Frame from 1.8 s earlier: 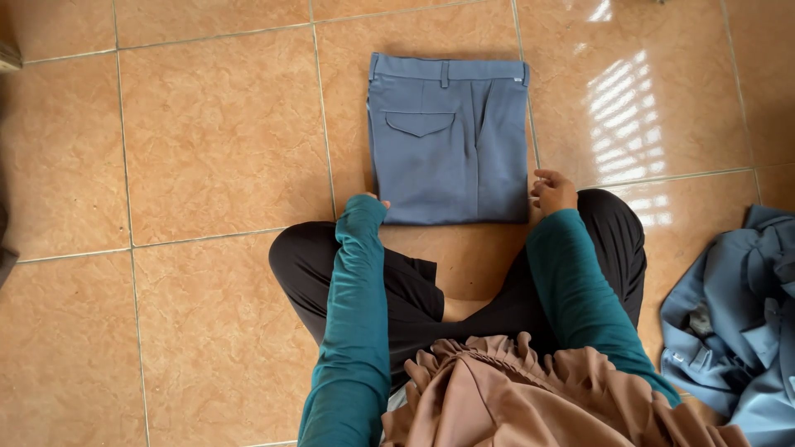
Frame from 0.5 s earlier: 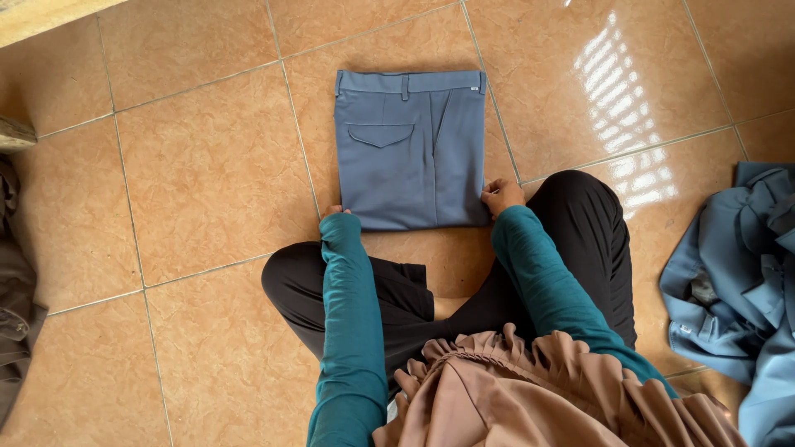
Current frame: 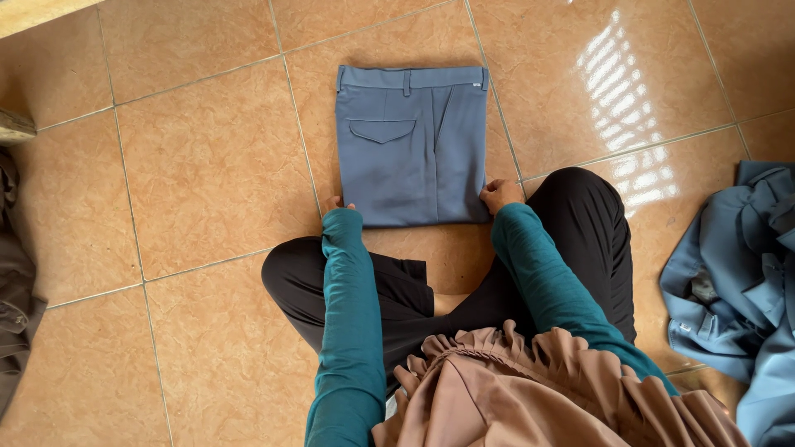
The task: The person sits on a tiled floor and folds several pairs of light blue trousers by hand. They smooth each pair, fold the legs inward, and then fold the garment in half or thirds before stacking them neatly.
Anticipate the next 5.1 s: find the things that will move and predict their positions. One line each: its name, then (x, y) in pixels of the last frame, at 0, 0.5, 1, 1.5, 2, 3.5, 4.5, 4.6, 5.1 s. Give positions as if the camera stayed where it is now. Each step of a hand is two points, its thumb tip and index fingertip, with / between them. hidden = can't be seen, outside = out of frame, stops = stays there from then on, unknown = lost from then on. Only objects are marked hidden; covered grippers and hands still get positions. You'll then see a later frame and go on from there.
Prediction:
light blue trousers: (412, 147) (414, 146) (417, 145) (422, 146) (423, 146) (414, 133) (418, 139) (418, 138) (428, 141)
left hand: (356, 206)/(343, 201) (357, 204)/(346, 202) (362, 206)/(354, 203) (362, 206)/(357, 212) (375, 201)/(355, 196) (396, 131)/(380, 104) (430, 164)/(415, 142) (401, 169)/(383, 149) (378, 227)/(369, 218)
right hand: (478, 193)/(483, 193) (479, 186)/(482, 186) (492, 178)/(493, 182) (500, 168)/(508, 176) (496, 161)/(502, 170) (454, 101)/(471, 74) (439, 146)/(456, 122) (439, 146)/(456, 121) (501, 155)/(505, 142)

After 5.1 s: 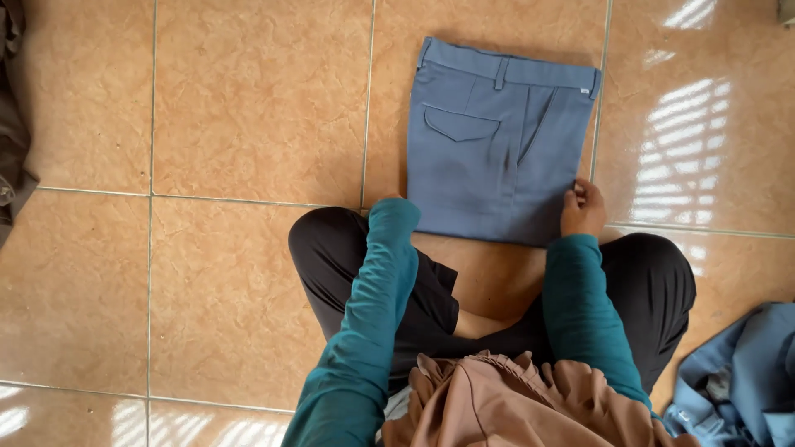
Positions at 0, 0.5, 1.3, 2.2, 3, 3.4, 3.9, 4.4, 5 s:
light blue trousers: (497, 145) (496, 146) (492, 151) (445, 146) (213, 270) (187, 282) (200, 277) (218, 262) (218, 262)
left hand: (411, 217)/(404, 203) (402, 222)/(399, 214) (423, 190)/(396, 175) (391, 132)/(368, 143) (177, 294)/(151, 285) (230, 232)/(198, 224) (263, 223)/(239, 210) (293, 156)/(282, 145) (363, 152)/(351, 136)
right hand: (569, 189)/(579, 177) (557, 225)/(565, 220) (577, 188)/(581, 195) (503, 152)/(533, 136) (280, 318)/(265, 303) (271, 230)/(257, 212) (295, 224)/(273, 198) (333, 180)/(335, 148) (407, 160)/(422, 128)

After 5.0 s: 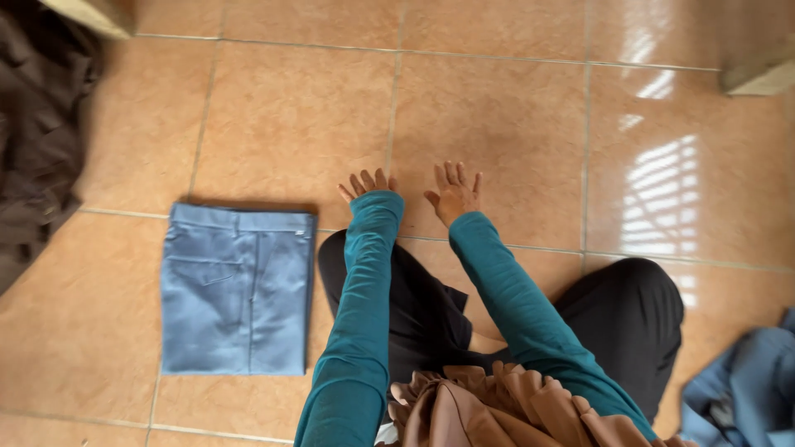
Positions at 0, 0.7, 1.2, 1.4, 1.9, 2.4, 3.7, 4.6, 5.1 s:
light blue trousers: hidden outside outside outside outside outside outside (756, 405) (685, 293)
left hand: (388, 182)/(377, 170) (587, 175)/(573, 163) (761, 342)/(744, 319) (755, 385)/(781, 353) outside (672, 197)/(675, 182) (639, 229)/(627, 226) (641, 247)/(633, 222) (552, 181)/(538, 164)
right hand: (425, 192)/(438, 166) (622, 203)/(647, 191) (768, 359)/(788, 349) outside outside outside outside (681, 300)/(712, 296) (619, 213)/(638, 189)

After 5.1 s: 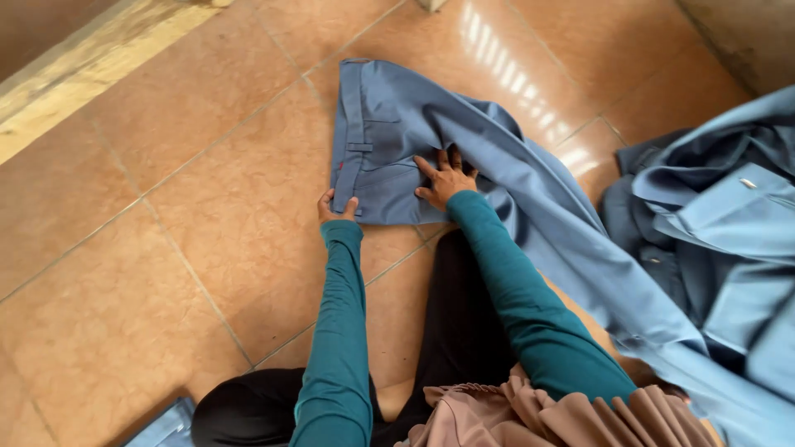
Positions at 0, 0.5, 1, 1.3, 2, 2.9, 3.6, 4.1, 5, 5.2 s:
light blue trousers: (528, 199) (409, 210) (362, 229) (346, 225) (249, 266) (250, 258) (241, 271) (239, 272) (234, 270) (235, 263)
left hand: (354, 194)/(333, 188) (219, 284)/(193, 293) (333, 260)/(320, 248) (337, 257)/(314, 239) (211, 315)/(184, 301) (315, 271)/(292, 269) (268, 301)/(266, 301) (289, 305)/(280, 297) (269, 291)/(249, 292) (323, 278)/(328, 283)
right hand: (414, 189)/(414, 156) (303, 269)/(281, 248) (364, 246)/(361, 232) (352, 236)/(346, 220) (344, 265)/(326, 249) (483, 199)/(502, 186) (454, 112)/(465, 102) (435, 173)/(452, 161) (435, 165)/(455, 150) (423, 180)/(450, 170)

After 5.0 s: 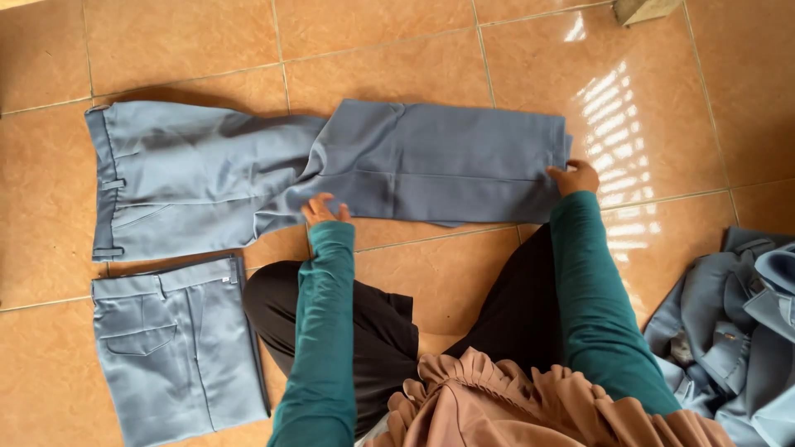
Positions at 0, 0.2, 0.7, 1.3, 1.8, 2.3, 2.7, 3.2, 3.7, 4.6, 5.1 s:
light blue trousers: (333, 171) (331, 167) (346, 171) (354, 167) (323, 167) (320, 174) (318, 174) (318, 174) (311, 172) (389, 187) (315, 178)
left hand: (344, 206)/(329, 199) (395, 219)/(392, 227) (414, 203)/(426, 218) (371, 188)/(382, 191) (307, 209)/(277, 219) (360, 202)/(345, 177) (383, 200)/(371, 175) (379, 197)/(370, 175) (379, 197)/(371, 174) (465, 225)/(472, 198) (344, 197)/(361, 203)
right hand: (547, 166)/(568, 162) (536, 173)/(559, 176) (605, 125)/(613, 127) (617, 132)/(634, 113) (541, 161)/(557, 141) (526, 173)/(543, 156) (519, 170)/(537, 170) (529, 188)/(542, 186) (514, 189)/(541, 191) (620, 148)/(616, 122) (383, 179)/(389, 146)

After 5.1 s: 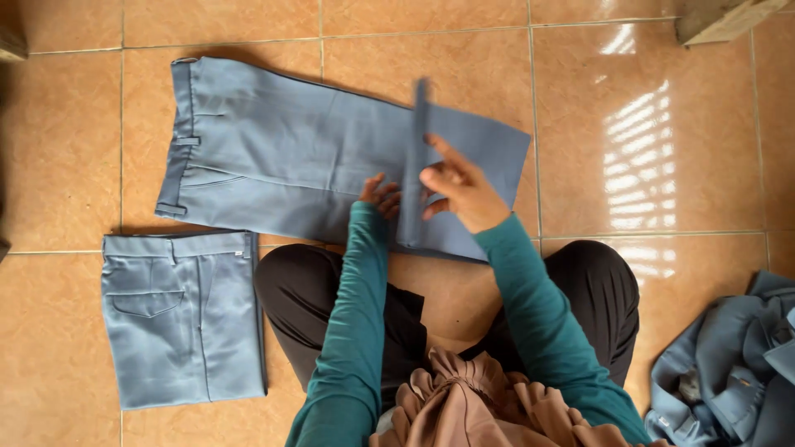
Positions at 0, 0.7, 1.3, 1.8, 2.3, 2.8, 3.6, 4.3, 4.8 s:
left hand: (365, 184)/(380, 193) (358, 198)/(340, 182) (435, 208)/(430, 181) (427, 205)/(422, 179) (425, 206)/(420, 177) (429, 209)/(423, 178) (429, 207)/(423, 179) (431, 208)/(424, 178) (418, 200)/(407, 175)
right hand: (420, 175)/(428, 141) (495, 202)/(511, 188) (471, 199)/(478, 177) (473, 186)/(489, 163) (491, 144)/(508, 122) (393, 147)/(381, 125) (464, 179)/(478, 151) (499, 193)/(510, 172) (497, 188)/(512, 168)

